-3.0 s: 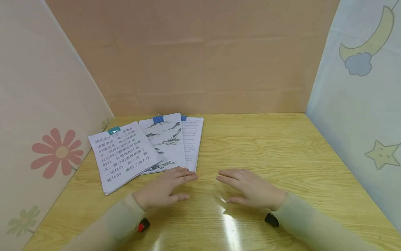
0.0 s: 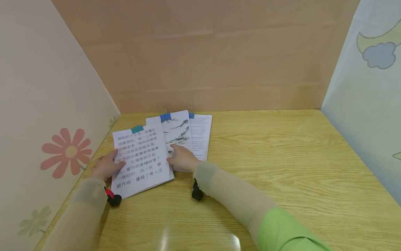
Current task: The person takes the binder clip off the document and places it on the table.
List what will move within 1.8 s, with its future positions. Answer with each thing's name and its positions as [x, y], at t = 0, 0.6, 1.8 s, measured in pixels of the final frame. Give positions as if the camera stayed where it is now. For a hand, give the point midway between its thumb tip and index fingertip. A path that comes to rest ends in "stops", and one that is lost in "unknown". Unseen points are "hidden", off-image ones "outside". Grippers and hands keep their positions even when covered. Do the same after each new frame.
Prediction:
document with large Chinese text: [142, 160] [147, 169] [154, 171]
teal binder clip: [137, 129] [151, 133] [162, 131]
left hand: [122, 157] [131, 164] [137, 158]
right hand: [170, 152] [176, 139] [179, 131]

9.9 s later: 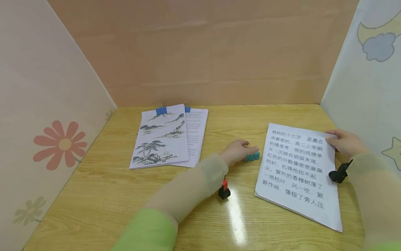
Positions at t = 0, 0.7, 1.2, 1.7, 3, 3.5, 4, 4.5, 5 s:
document with large Chinese text: hidden [303, 172] [303, 172] [304, 165] [304, 137] [301, 134] stops
teal binder clip: [253, 156] [255, 154] [256, 153] [262, 148] stops
left hand: [259, 147] [257, 145] [258, 144] [262, 143] [210, 159] [156, 141] [136, 127] [141, 127] [144, 133]

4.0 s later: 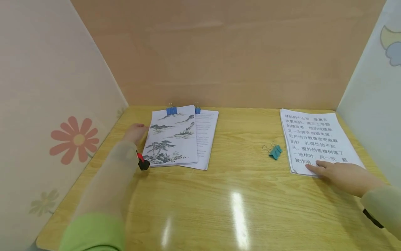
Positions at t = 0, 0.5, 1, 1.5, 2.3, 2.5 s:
document with landscape painting: [171, 135] [172, 136] [174, 138] [176, 146] [180, 154] [180, 155]
blue binder clip: [172, 111] [171, 111] [172, 112] [174, 118] [178, 123] [178, 123]
clipped document with small print: [204, 138] [204, 138] [204, 138] [207, 139] [212, 146] [211, 145]
left hand: [147, 126] [152, 127] [155, 133] [157, 139] [160, 146] [160, 147]
right hand: [316, 174] [318, 175] [319, 174] [318, 174] [312, 160] [271, 134]

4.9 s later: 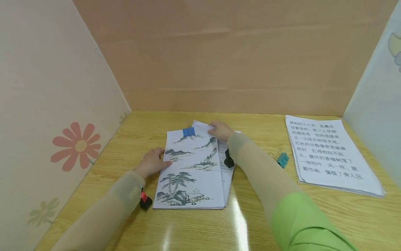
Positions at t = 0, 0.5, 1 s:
document with landscape painting: [190, 166] [190, 164] [203, 159]
blue binder clip: [189, 131] [187, 127] [200, 117]
left hand: [170, 157] [167, 152] [165, 135]
right hand: [211, 128] [211, 121] [226, 117]

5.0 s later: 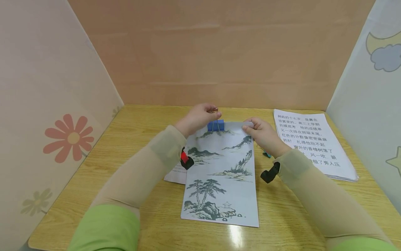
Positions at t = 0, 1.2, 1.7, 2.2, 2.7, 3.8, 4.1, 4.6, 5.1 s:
document with landscape painting: [221, 172] [220, 173] [220, 174] [220, 175] [220, 175] [216, 174] [209, 173] [195, 171] [184, 169]
blue binder clip: [216, 125] [215, 127] [209, 125] [194, 125] [175, 133] [167, 151] [167, 151] [160, 152] hidden
left hand: [224, 113] [222, 113] [214, 112] [198, 112] [177, 122] [168, 140] [168, 140] [168, 141] [160, 137]
right hand: [245, 126] [245, 128] [245, 129] [245, 130] [246, 130] [241, 130] [234, 129] [221, 127] [210, 126]

